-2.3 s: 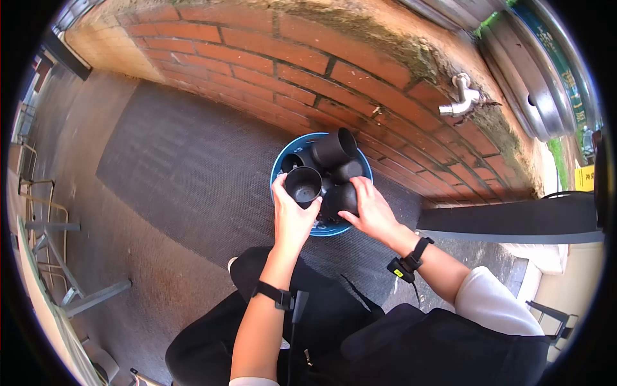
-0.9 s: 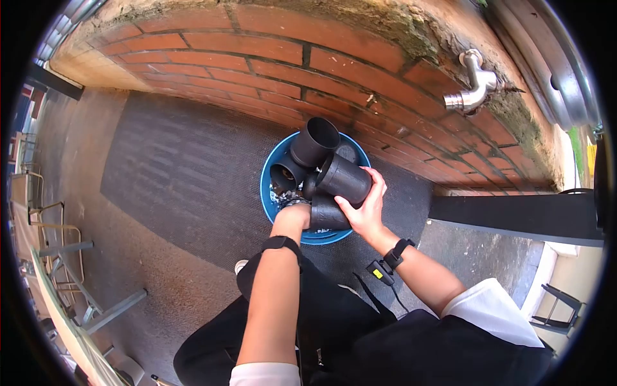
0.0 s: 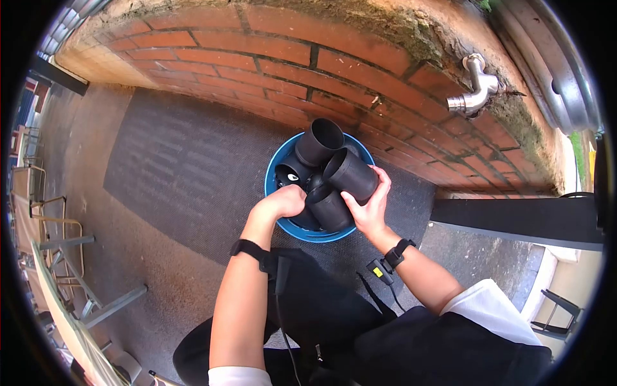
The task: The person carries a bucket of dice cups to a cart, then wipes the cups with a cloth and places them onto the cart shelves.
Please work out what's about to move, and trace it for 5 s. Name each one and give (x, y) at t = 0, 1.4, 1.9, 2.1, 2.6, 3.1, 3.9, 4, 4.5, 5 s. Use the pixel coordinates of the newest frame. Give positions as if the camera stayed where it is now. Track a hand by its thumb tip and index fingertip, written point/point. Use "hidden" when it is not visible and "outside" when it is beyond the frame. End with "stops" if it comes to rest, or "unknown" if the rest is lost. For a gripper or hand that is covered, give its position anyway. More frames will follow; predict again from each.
black dice cup: (319, 141) (319, 141) (319, 141) (319, 141) (319, 141) (319, 141) (319, 141) (319, 141) (351, 169) (352, 168)
black dice cup: (328, 207) (321, 204) (305, 189) (303, 192) (307, 189) (301, 202) (313, 192) (318, 197) (339, 200) (339, 200)
black dice cup: (350, 175) (379, 187) (314, 219) stops
left hand: (297, 206)/(303, 207) (310, 198)/(296, 196) (299, 176)/(292, 182) (301, 179)/(293, 182) (304, 182)/(294, 182) (295, 191)/(286, 177) (303, 192)/(287, 184) (309, 199)/(303, 193) (337, 195)/(304, 188) (304, 177)/(291, 171)
right hand: (341, 195)/(376, 166) (372, 205)/(402, 171) (323, 229)/(339, 202) (316, 233)/(329, 206) (314, 225)/(320, 206) (348, 209)/(355, 180) (358, 193)/(364, 188) (358, 173)/(364, 143) (366, 190)/(367, 147) (363, 185)/(364, 139)

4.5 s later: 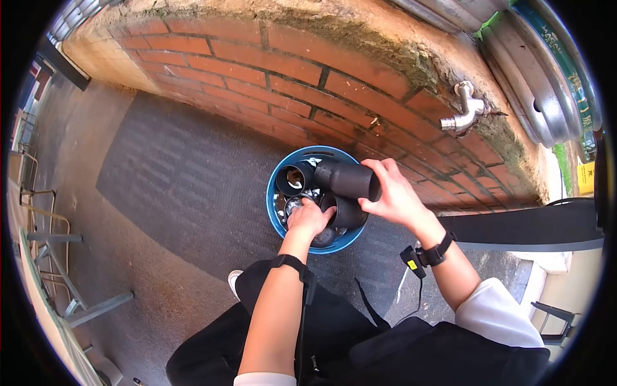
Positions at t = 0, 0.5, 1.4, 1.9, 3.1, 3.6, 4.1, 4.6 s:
black dice cup: (354, 180) (355, 180) (357, 184) (354, 185) (353, 185) (316, 188) (313, 200) (316, 194)
black dice cup: (294, 178) (294, 177) (305, 172) (306, 171) (302, 176) (294, 179) stops
left hand: (334, 209)/(302, 202) (306, 190)/(294, 183) (283, 175)/(282, 178) (310, 192)/(288, 176) (312, 192)/(285, 174) (252, 183)/(248, 176) (277, 220)/(264, 199) (279, 222)/(263, 198)
right hand: (364, 202)/(367, 162) (362, 197)/(365, 155) (356, 204)/(378, 169) (350, 207)/(375, 178) (348, 206)/(375, 180) (325, 211)/(328, 173) (330, 218)/(319, 185) (328, 212)/(311, 174)

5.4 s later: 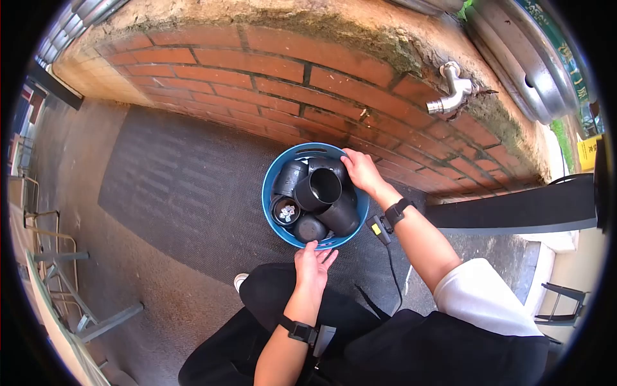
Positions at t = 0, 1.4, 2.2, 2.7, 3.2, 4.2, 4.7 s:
blue plastic bucket: (315, 197) (327, 209) (341, 200) (360, 199) (367, 199) (373, 196) (372, 196)
black dice cup: (317, 189) (335, 198) (348, 188) (374, 195) (390, 197) (396, 198) (402, 199)
black dice cup: (339, 215) (332, 236) (346, 225) (375, 225) (392, 224) (410, 228) (412, 228)
black dice cup: (309, 228) (300, 223) (312, 204) (339, 200) (355, 201) (367, 196) hidden
black dice cup: (290, 178) (326, 178) hidden hidden hidden hidden hidden
black dice cup: (329, 167) (362, 208) hidden hidden hidden hidden hidden
black dice cup with dice: (285, 210) (297, 192) (319, 174) (354, 172) (371, 175) (382, 175) (387, 177)
left hand: (315, 240)/(317, 240) (300, 238)/(291, 234) (307, 215)/(296, 206) (336, 212)/(320, 200) (359, 211)/(339, 197) (368, 205)/(349, 186) (381, 207)/(359, 190)
right hand: (342, 157)/(339, 153) (375, 196)/(373, 192) (361, 197)/(370, 179) (391, 204)/(393, 191) (402, 210)/(402, 199) (410, 210)/(405, 206) (413, 211)/(406, 206)

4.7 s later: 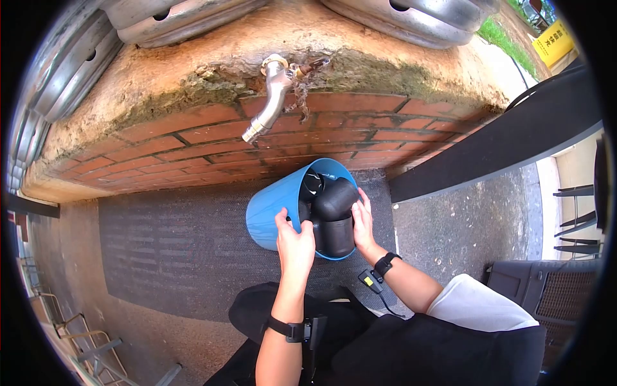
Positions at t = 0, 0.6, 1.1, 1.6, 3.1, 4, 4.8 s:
blue plastic bucket: (303, 209) (304, 208) (304, 208) (298, 213) (247, 223) hidden hidden
black dice cup: (335, 199) (339, 199) (340, 198) (320, 201) (252, 215) hidden hidden
black dice cup: (336, 236) (338, 236) (340, 236) (323, 241) (257, 249) hidden hidden
black dice cup: hidden hidden hidden (285, 212) (229, 229) hidden hidden
black dice cup with dice: (311, 184) (316, 183) (319, 183) (297, 186) (234, 201) hidden hidden
left hand: (304, 222)/(281, 212) (310, 219)/(286, 208) (312, 217)/(289, 207) (281, 223)/(265, 213) (222, 243)/(221, 242) unknown
right hand: (354, 205)/(349, 200) (357, 206)/(351, 201) (358, 205)/(351, 199) (340, 208)/(340, 203) (287, 207)/(286, 199) unknown

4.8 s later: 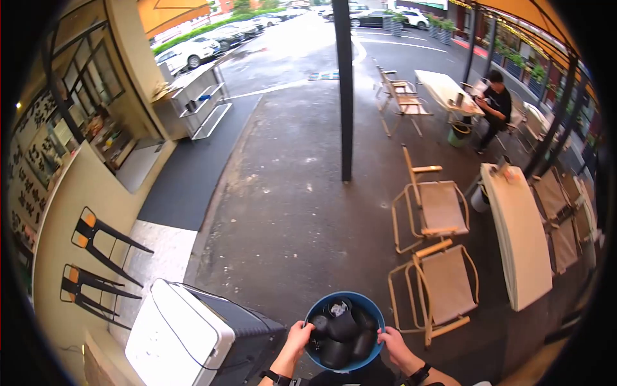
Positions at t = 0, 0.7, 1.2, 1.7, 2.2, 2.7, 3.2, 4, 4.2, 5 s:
blue plastic bucket: (344, 331) (255, 158) (235, 107) (228, 93) (228, 104) (231, 110) stops
blue cloth: (203, 97) (203, 97) (203, 97) (203, 97) (203, 97) (203, 97) (203, 97) (207, 94) (228, 85) (241, 88)
black dice cup: (342, 325) (258, 152) (236, 104) (228, 91) (228, 104) (230, 111) (232, 113) (224, 98) stops
black dice cup: (335, 352) (257, 171) (235, 113) (229, 96) (230, 107) (234, 112) (236, 114) (224, 96) (224, 96) hidden
black dice cup: (320, 325) (240, 171) (225, 114) (221, 99) (223, 110) (227, 115) (229, 118) (223, 105) stops
black dice cup: (363, 345) (264, 147) (241, 98) (232, 85) (231, 97) (233, 104) (235, 107) (223, 89) hidden hidden
black dice cup with dice: (338, 309) (245, 154) (230, 106) (223, 94) (224, 105) (226, 112) (228, 115) (222, 103) stops
left hand: (312, 326)/(313, 327) (231, 169)/(231, 172) (220, 114)/(220, 116) (218, 97)/(217, 99) (221, 109)/(221, 109) (226, 115)/(226, 115) (227, 118)/(227, 119) (210, 95)/(207, 94) (226, 88)/(225, 87) (229, 99)/(223, 100)
right hand: (379, 338)/(377, 334) (284, 150)/(282, 151) (254, 101)/(253, 102) (240, 89)/(240, 90) (237, 100)/(238, 101) (237, 106)/(238, 107) (239, 108)/(240, 110) (250, 87)/(250, 88) (234, 85)/(235, 88) (242, 86)/(242, 90)

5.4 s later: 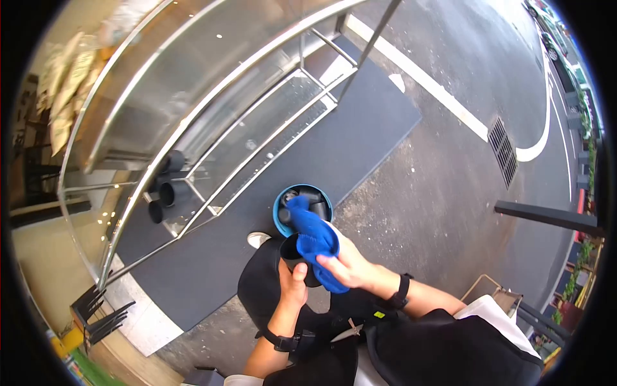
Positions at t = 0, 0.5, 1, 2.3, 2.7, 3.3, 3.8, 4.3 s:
blue cloth: (316, 241) (341, 307) (331, 357) hidden outside (388, 375) (302, 382) (309, 379)
black dice cup: (299, 259) (309, 364) (298, 380) outside outside outside outside outside
left hand: (300, 264)/(304, 237) (300, 366)/(313, 310) (325, 382)/(302, 341) outside/(296, 380) outside (214, 378)/(263, 383) (304, 383)/(321, 373) (279, 360)/(309, 347)
right hand: (316, 261)/(312, 216) (376, 315)/(328, 278) (334, 378)/(331, 362) (352, 378)/(348, 378) outside outside/(413, 367) outside/(316, 382) outside/(332, 381)

